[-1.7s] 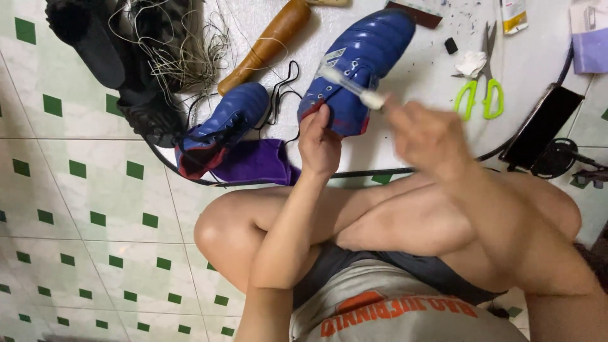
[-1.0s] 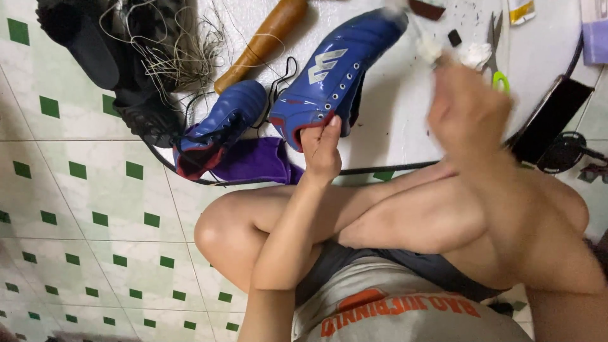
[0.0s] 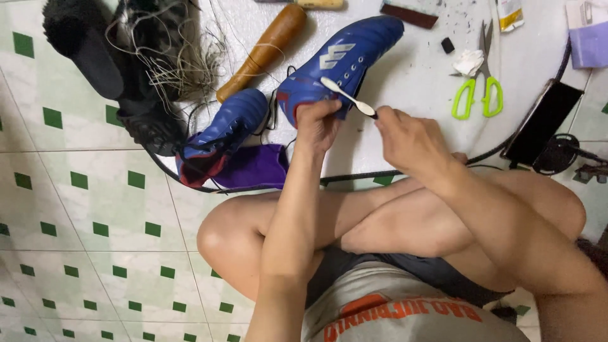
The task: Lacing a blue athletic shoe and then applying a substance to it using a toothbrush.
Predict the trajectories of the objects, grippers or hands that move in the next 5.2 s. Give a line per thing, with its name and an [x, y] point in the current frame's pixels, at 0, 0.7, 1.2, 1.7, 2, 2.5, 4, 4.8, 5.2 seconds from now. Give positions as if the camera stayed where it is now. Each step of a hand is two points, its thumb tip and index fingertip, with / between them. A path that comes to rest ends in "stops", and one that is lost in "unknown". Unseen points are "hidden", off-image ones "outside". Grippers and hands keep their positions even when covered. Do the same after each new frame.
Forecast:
unlaced blue athletic shoe: [338, 68] [346, 83] [333, 83] [335, 86] [341, 78] [346, 73] [349, 70] [355, 81] [347, 90]
white and blue toothbrush: [364, 107] [457, 56] [421, 79] [428, 74] [442, 68] [395, 104] [382, 130] [410, 102] [406, 125]
left hand: [339, 103]/[335, 92] [340, 131]/[339, 101] [344, 128]/[341, 109] [346, 133]/[335, 105] [337, 132]/[331, 98] [326, 134]/[319, 87] [306, 132]/[312, 80] [313, 114]/[320, 93] [305, 118]/[317, 103]
right hand: [395, 113]/[393, 118] [473, 86]/[467, 76] [425, 115]/[426, 107] [435, 103]/[431, 93] [441, 102]/[435, 98] [425, 108]/[419, 105] [411, 129]/[397, 120] [430, 112]/[422, 101] [442, 142]/[431, 124]

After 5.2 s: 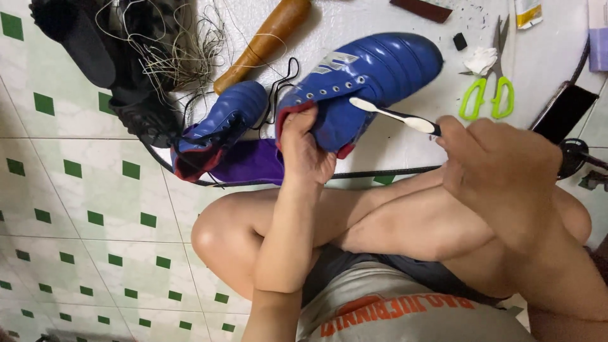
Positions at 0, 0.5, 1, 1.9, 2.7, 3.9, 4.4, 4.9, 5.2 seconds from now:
unlaced blue athletic shoe: [356, 84] [371, 89] [361, 87] [369, 82] [344, 80] [346, 82] [350, 80] [354, 79] [349, 76]
white and blue toothbrush: [418, 124] [394, 128] [401, 137] [412, 132] [395, 101] hidden hidden hidden [462, 41]
left hand: [310, 113]/[323, 97] [324, 110]/[338, 99] [318, 112]/[330, 98] [322, 110]/[342, 93] [311, 89]/[318, 89] [326, 99]/[328, 99] [329, 91]/[332, 94] [330, 85]/[327, 102] [324, 84]/[325, 98]
right hand: [457, 144]/[446, 124] [424, 165]/[422, 137] [421, 154]/[426, 134] [425, 156]/[424, 139] [412, 118]/[414, 114] unknown

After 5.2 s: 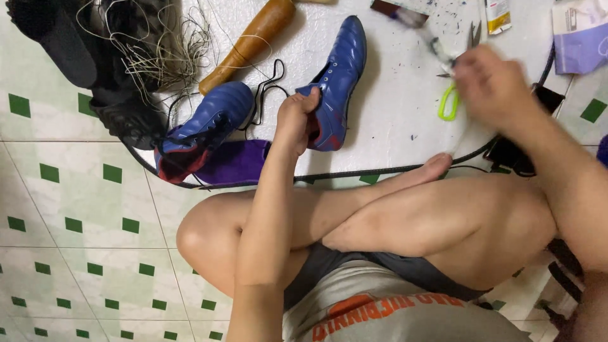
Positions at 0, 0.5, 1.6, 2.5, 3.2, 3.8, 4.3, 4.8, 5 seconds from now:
unlaced blue athletic shoe: [337, 84] [334, 81] [347, 87] [360, 100] [341, 91] [348, 82] [344, 72] [354, 71] [351, 61]
white and blue toothbrush: [441, 51] [409, 69] [396, 164] [404, 128] [445, 94] [408, 121] [399, 139] [422, 76] [377, 123]
left hand: [313, 91]/[315, 105] [302, 88]/[304, 107] [309, 105]/[315, 122] [320, 108]/[332, 118] [303, 105]/[316, 112] [307, 107]/[322, 113] [345, 144]/[335, 100] [343, 142]/[340, 98] [340, 128]/[335, 89]
right hand: [466, 72]/[465, 65] [426, 92]/[426, 93] [424, 161]/[416, 155] [440, 121]/[435, 123] [465, 101]/[465, 93] [433, 122]/[426, 115] [415, 143]/[400, 130] [435, 104]/[408, 83] [402, 131]/[377, 109]

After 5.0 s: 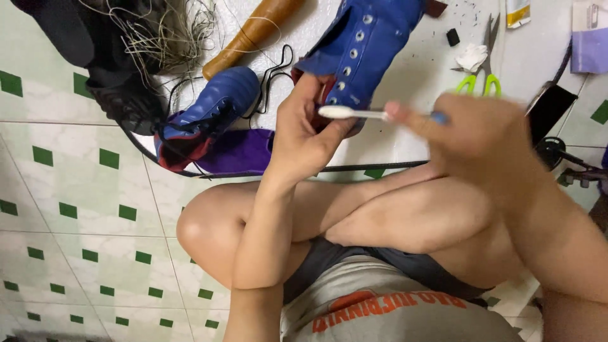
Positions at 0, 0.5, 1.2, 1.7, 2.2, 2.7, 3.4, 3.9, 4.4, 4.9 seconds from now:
unlaced blue athletic shoe: [369, 46] [373, 48] [361, 43] [372, 38] [382, 35] [373, 29] [415, 56] [385, 80] [358, 78] [319, 72]
white and blue toothbrush: [389, 115] [397, 114] [439, 57] [444, 54] [421, 86] [446, 40] [555, 12] [500, 22] [464, 120] [477, 76]
left hand: [351, 119]/[348, 76] [356, 117]/[353, 78] [349, 116]/[345, 78] [356, 118]/[353, 78] [354, 120]/[354, 79] [352, 121]/[356, 92] [386, 139]/[398, 117] [335, 117]/[361, 80] [291, 107]/[331, 80] [274, 121]/[298, 83]
right hand: [415, 124]/[392, 100] [446, 102]/[405, 90] [451, 81]/[423, 59] [463, 74]/[432, 50] [462, 82]/[429, 57] [469, 66]/[439, 38] [489, 37]/[500, 12] [446, 63]/[456, 49] [486, 118]/[490, 114] [497, 99]/[502, 77]

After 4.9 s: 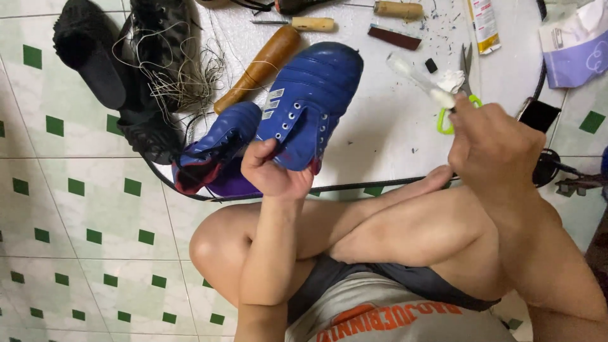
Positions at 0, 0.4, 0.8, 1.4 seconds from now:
unlaced blue athletic shoe: [309, 103] [329, 107] [299, 111] [311, 118]
white and blue toothbrush: [441, 97] [349, 130] [403, 101] [351, 144]
left hand: [274, 143]/[292, 112] [307, 160]/[301, 115] [288, 170]/[282, 123] [320, 167]/[307, 132]
right hand: [462, 114]/[459, 96] [372, 135]/[372, 126] [393, 125]/[403, 105] [393, 144]/[379, 127]

